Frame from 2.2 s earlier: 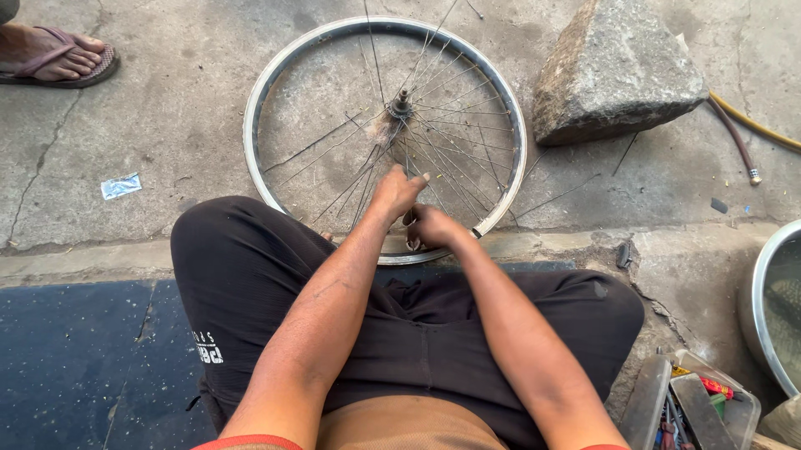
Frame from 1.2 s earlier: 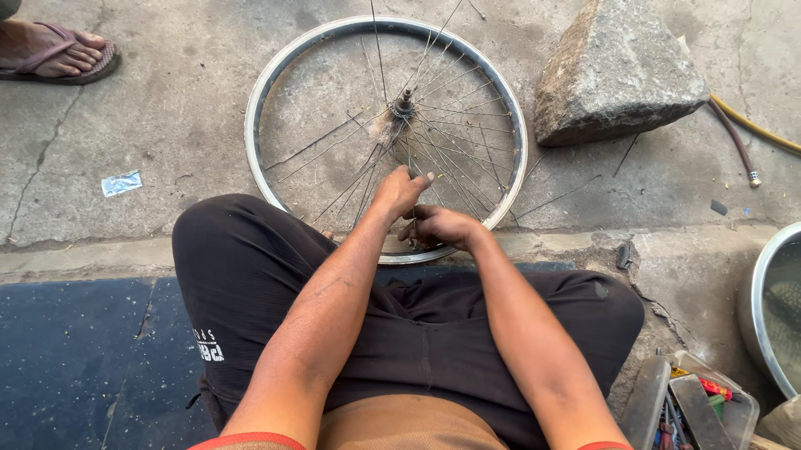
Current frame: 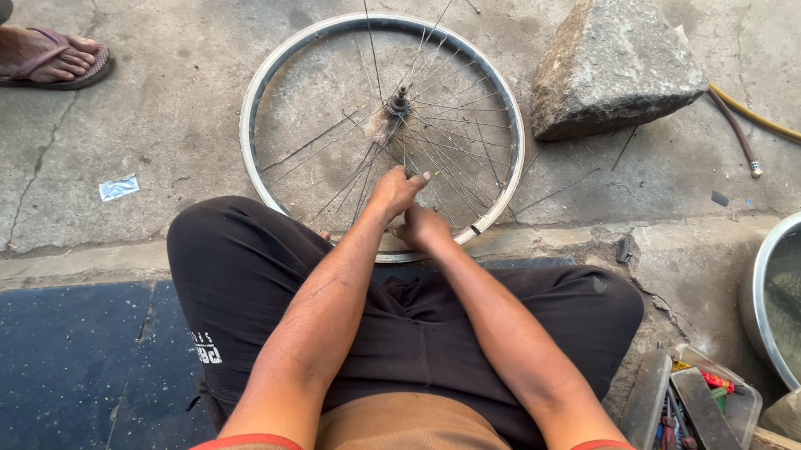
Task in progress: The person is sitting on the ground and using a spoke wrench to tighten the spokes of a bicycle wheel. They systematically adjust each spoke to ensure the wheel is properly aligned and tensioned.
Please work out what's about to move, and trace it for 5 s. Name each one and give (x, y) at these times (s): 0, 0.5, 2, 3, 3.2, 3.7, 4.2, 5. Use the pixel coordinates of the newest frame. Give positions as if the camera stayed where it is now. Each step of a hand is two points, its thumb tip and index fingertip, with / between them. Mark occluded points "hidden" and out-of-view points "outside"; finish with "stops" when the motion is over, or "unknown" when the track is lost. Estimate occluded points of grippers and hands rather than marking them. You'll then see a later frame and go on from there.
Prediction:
ring-shaped metal spoke wrench: (413, 238) (414, 237) (409, 238) (406, 216) (413, 237) stops
left hand: (428, 175)/(409, 180) (430, 176)/(412, 181) (420, 177)/(404, 186) (420, 178)/(402, 183) (421, 179)/(406, 187) (419, 181)/(406, 189) (416, 187)/(400, 175) (398, 185)/(366, 147)
right hand: (393, 233)/(405, 212) (410, 235)/(411, 223) (408, 231)/(401, 231) (400, 224)/(405, 226) (399, 221)/(412, 226) (417, 230)/(404, 230) (409, 235)/(405, 233) (411, 237)/(406, 231)

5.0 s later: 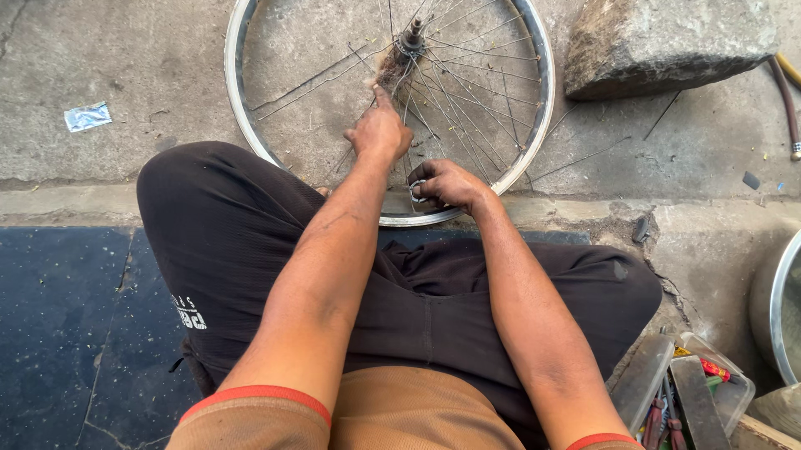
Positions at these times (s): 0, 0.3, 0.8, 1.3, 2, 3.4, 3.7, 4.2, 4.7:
right hand: (416, 192)/(410, 185) (415, 191)/(404, 188) (415, 191)/(401, 190) (396, 196)/(404, 188) (411, 189)/(411, 184) (411, 188)/(415, 190) (405, 195)/(419, 189) (411, 182)/(416, 189) (391, 190)/(405, 179)

